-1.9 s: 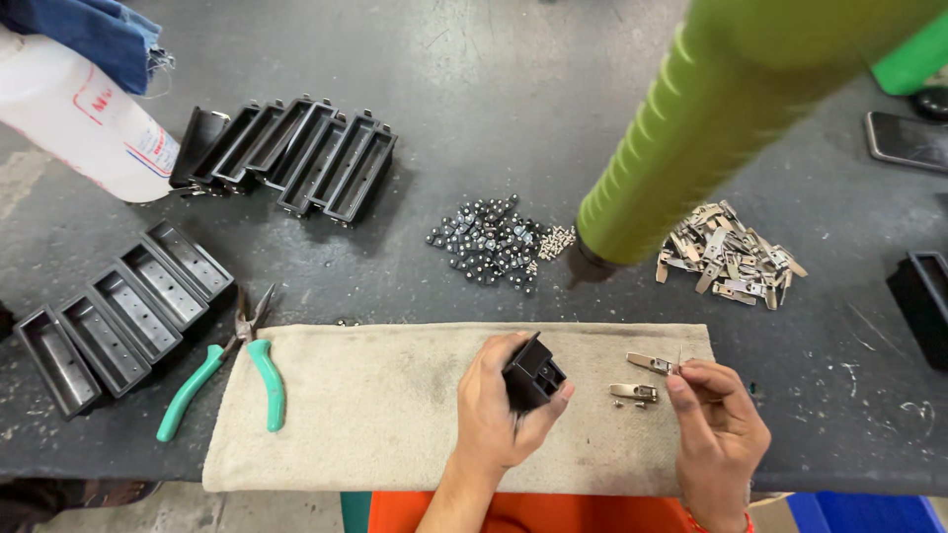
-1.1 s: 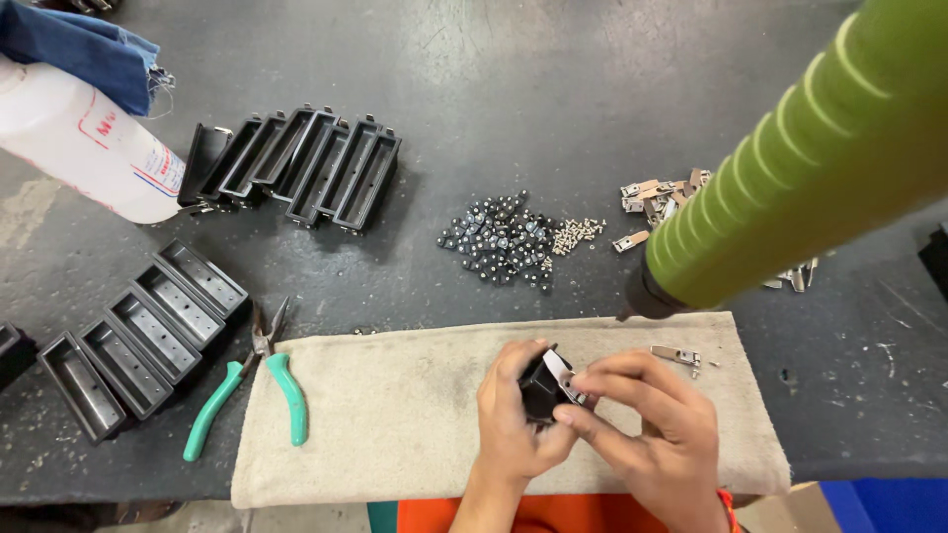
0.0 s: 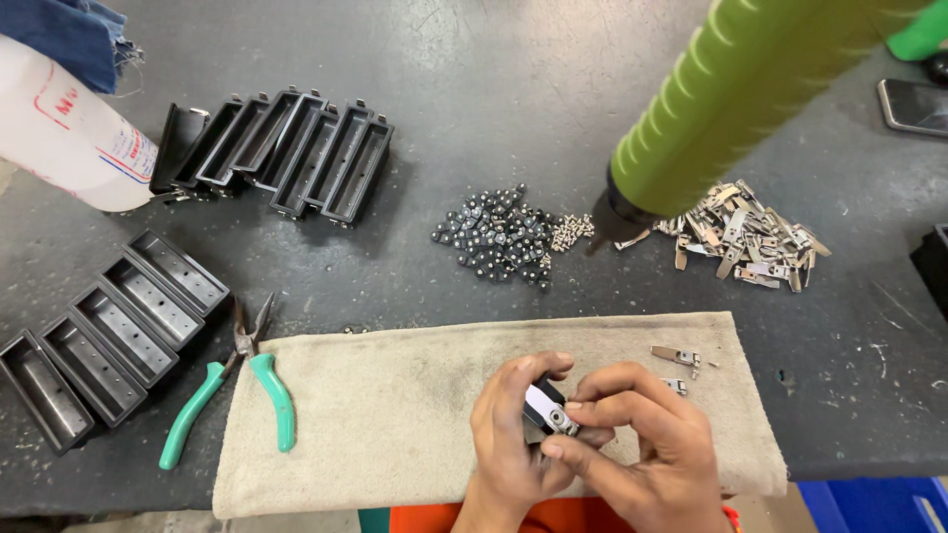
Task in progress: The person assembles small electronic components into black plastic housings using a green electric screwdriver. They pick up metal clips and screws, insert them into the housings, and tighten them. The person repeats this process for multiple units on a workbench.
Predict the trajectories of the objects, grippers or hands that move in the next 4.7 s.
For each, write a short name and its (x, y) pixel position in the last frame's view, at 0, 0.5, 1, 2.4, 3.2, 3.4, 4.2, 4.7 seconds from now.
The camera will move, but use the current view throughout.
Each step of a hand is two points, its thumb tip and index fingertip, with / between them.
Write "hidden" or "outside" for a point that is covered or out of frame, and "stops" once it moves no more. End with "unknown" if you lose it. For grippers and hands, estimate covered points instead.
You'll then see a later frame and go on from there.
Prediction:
black plastic housing: (544, 410) (555, 408) (556, 412) (564, 401) (570, 401) (569, 399) (556, 394) (550, 393)
green electric screwdriver: (726, 96) (726, 96) (726, 96) (726, 96) (726, 96) (726, 96) outside outside
metal latch clip: (551, 412) (563, 407) (565, 412) (577, 399) (582, 394) (583, 391) (566, 387) (560, 388)
small silver screw: hidden hidden hidden (579, 403) (587, 402) (589, 396) (568, 390) (564, 392)
left hand: (607, 423)/(535, 362) (605, 411)/(554, 355) (609, 415)/(555, 362) (619, 405)/(566, 347) (620, 403)/(572, 342) (622, 402)/(571, 343) (609, 391)/(561, 340) (605, 392)/(557, 340)
right hand: (549, 450)/(574, 415) (610, 248)/(604, 237) (585, 251)/(589, 244) (603, 418)/(585, 392) (614, 426)/(599, 404) (615, 423)/(600, 398) outside outside

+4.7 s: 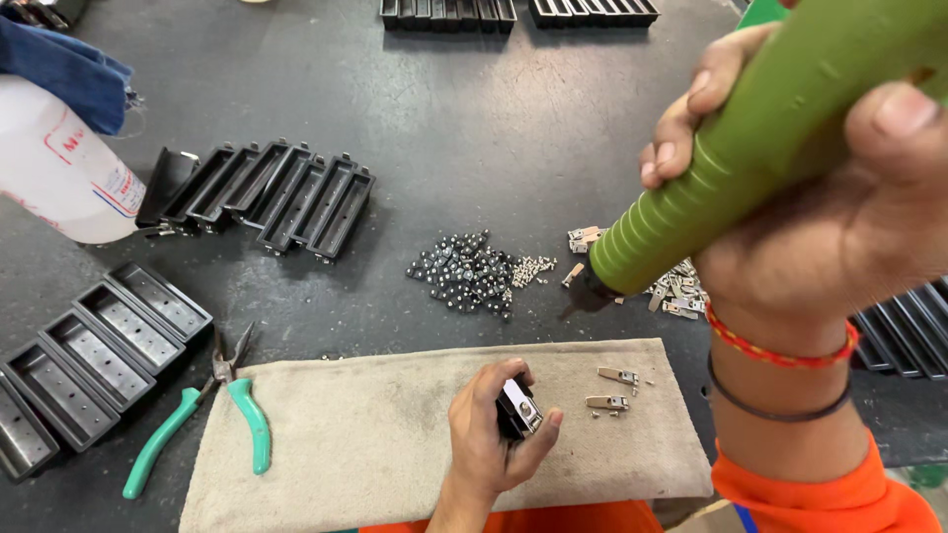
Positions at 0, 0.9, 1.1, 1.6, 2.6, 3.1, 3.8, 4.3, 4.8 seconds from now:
black plastic housing: (514, 410) (524, 409) (525, 409) (526, 411) (539, 426) (540, 422) (577, 431) (545, 406) (387, 193)
green electric screwdriver: (755, 141) (710, 360) (704, 359) (704, 367) (735, 432) (724, 381) (756, 175) stops
metal latch clip: (523, 406) (537, 404) (540, 405) (541, 405) (573, 427) (561, 416) (598, 402) (555, 383) hidden
small silver screw: (526, 409) (540, 405) (542, 404) (546, 407) hidden hidden hidden hidden hidden
left hand: (561, 409)/(519, 361) (576, 409)/(528, 361) (578, 409)/(532, 360) (580, 412)/(531, 360) (609, 430)/(559, 374) (601, 423)/(549, 370) (600, 447)/(538, 339) (565, 410)/(502, 319) (406, 197)/(360, 130)
right hand: (777, 121)/(790, 30) (812, 362)/(763, 350) (794, 368)/(755, 352) (776, 389)/(759, 371) (840, 427)/(833, 409) (838, 371)/(812, 363) (642, 423)/(635, 404) (623, 402)/(610, 387) (681, 351)/(671, 351)

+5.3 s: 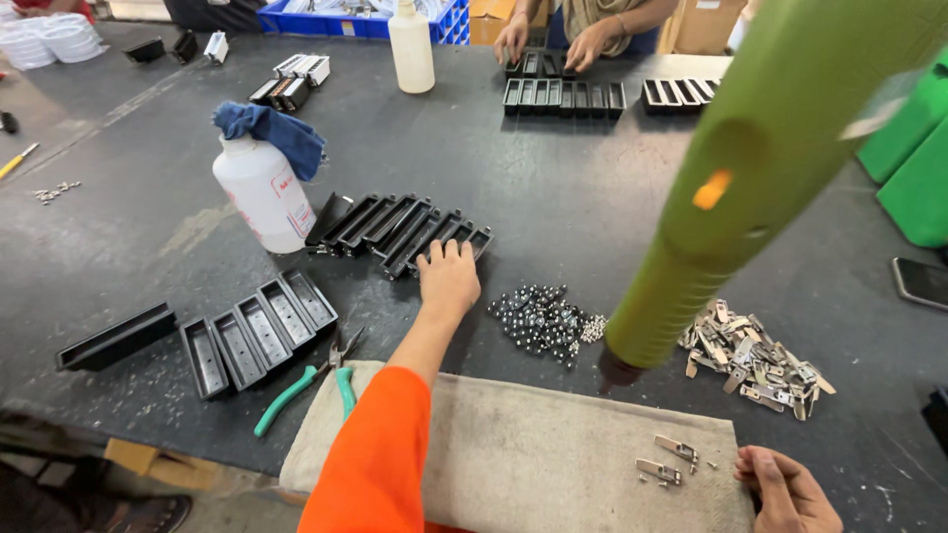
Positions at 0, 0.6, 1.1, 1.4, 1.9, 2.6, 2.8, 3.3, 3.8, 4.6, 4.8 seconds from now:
black plastic housing: (474, 244) (484, 278) (481, 276) (476, 268) (469, 263) stops
left hand: (469, 263)/(465, 233) (411, 488)/(410, 460) (474, 304)/(442, 286) (455, 291)/(439, 301) (442, 287)/(434, 288) (460, 286)/(450, 283) (475, 294)/(469, 293) (490, 304)/(484, 304) stops
right hand: (765, 445)/(751, 450) (755, 471)/(743, 467) (761, 475)/(749, 468) (763, 481)/(751, 474) (769, 482)/(759, 476) (769, 475)/(759, 470) (771, 476)/(761, 469) (770, 477)/(759, 477) (770, 475)/(759, 474) stops

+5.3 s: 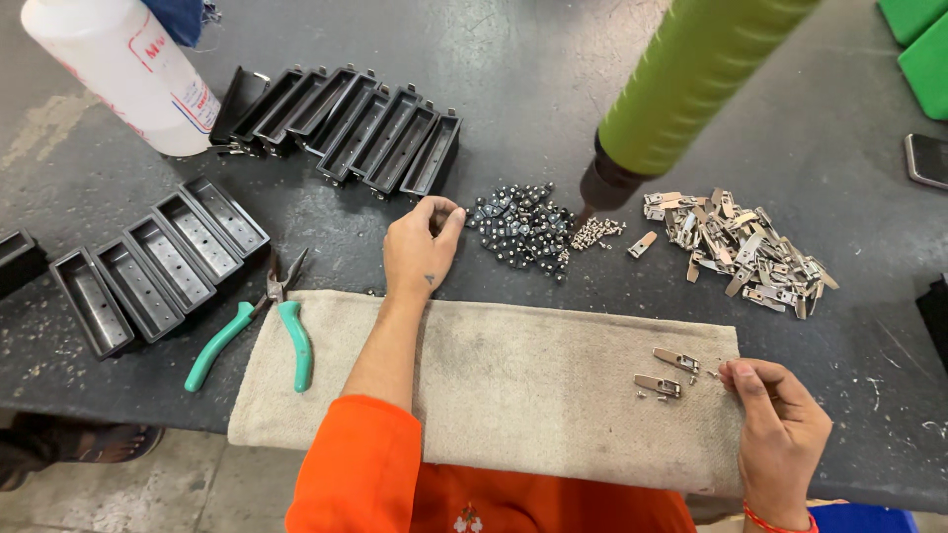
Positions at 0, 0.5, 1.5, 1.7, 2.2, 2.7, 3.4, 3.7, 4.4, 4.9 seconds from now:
right hand: (747, 371)/(736, 362) (745, 360)/(735, 353) (628, 190)/(628, 161) (646, 210)/(652, 168) (628, 210)/(634, 192) (558, 243)/(578, 197) (577, 234)/(581, 230) (575, 236)/(569, 224) (563, 239)/(565, 226) (576, 234)/(583, 231)

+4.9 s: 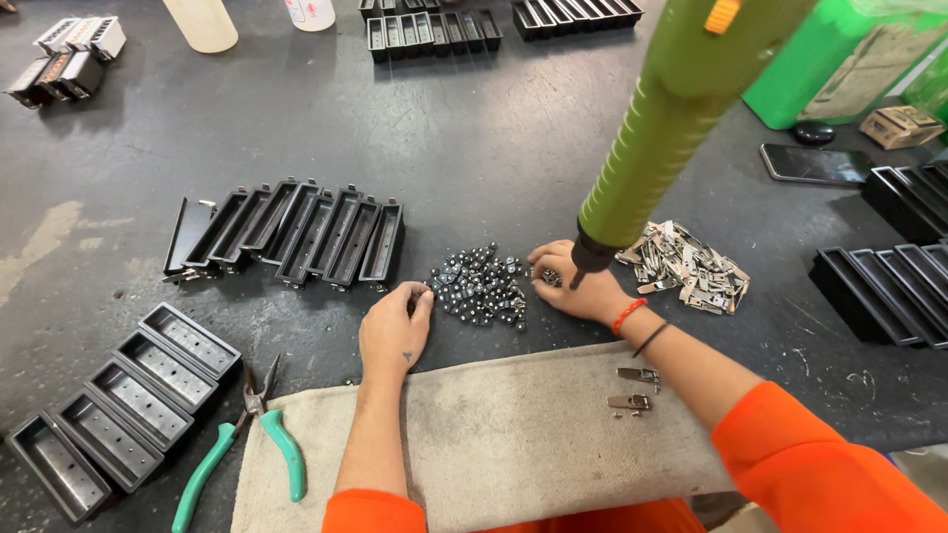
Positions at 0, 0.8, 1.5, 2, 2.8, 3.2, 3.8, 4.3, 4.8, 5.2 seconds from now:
pile of small silver screws: (550, 275) (546, 277) (534, 278) (545, 274) (556, 286) (562, 292) (545, 297) (550, 292) (569, 282) (567, 288)
right hand: (526, 282)/(532, 277) (515, 277)/(520, 272) (504, 280)/(507, 273) (518, 278)/(521, 270) (527, 318)/(526, 313) (544, 295)/(545, 289) (512, 298)/(511, 283) (516, 291)/(526, 285) (538, 278)/(540, 266) (529, 276)/(523, 269)

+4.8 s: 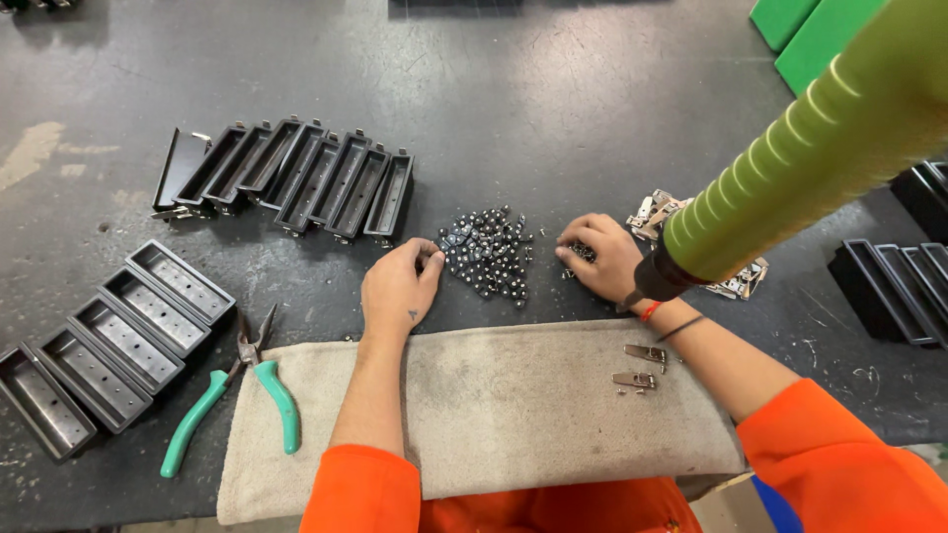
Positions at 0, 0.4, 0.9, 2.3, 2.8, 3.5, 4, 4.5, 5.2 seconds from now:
left hand: (444, 246)/(437, 244) (443, 250)/(435, 247) (442, 253)/(434, 250) (271, 292)/(253, 271) unknown
right hand: (548, 247)/(552, 235) (540, 244)/(534, 236) (593, 233)/(569, 221) (705, 338)/(703, 315) (705, 339)/(700, 326) (694, 348)/(688, 334) (696, 347)/(690, 337) (698, 343)/(691, 333) (851, 324)/(849, 310)

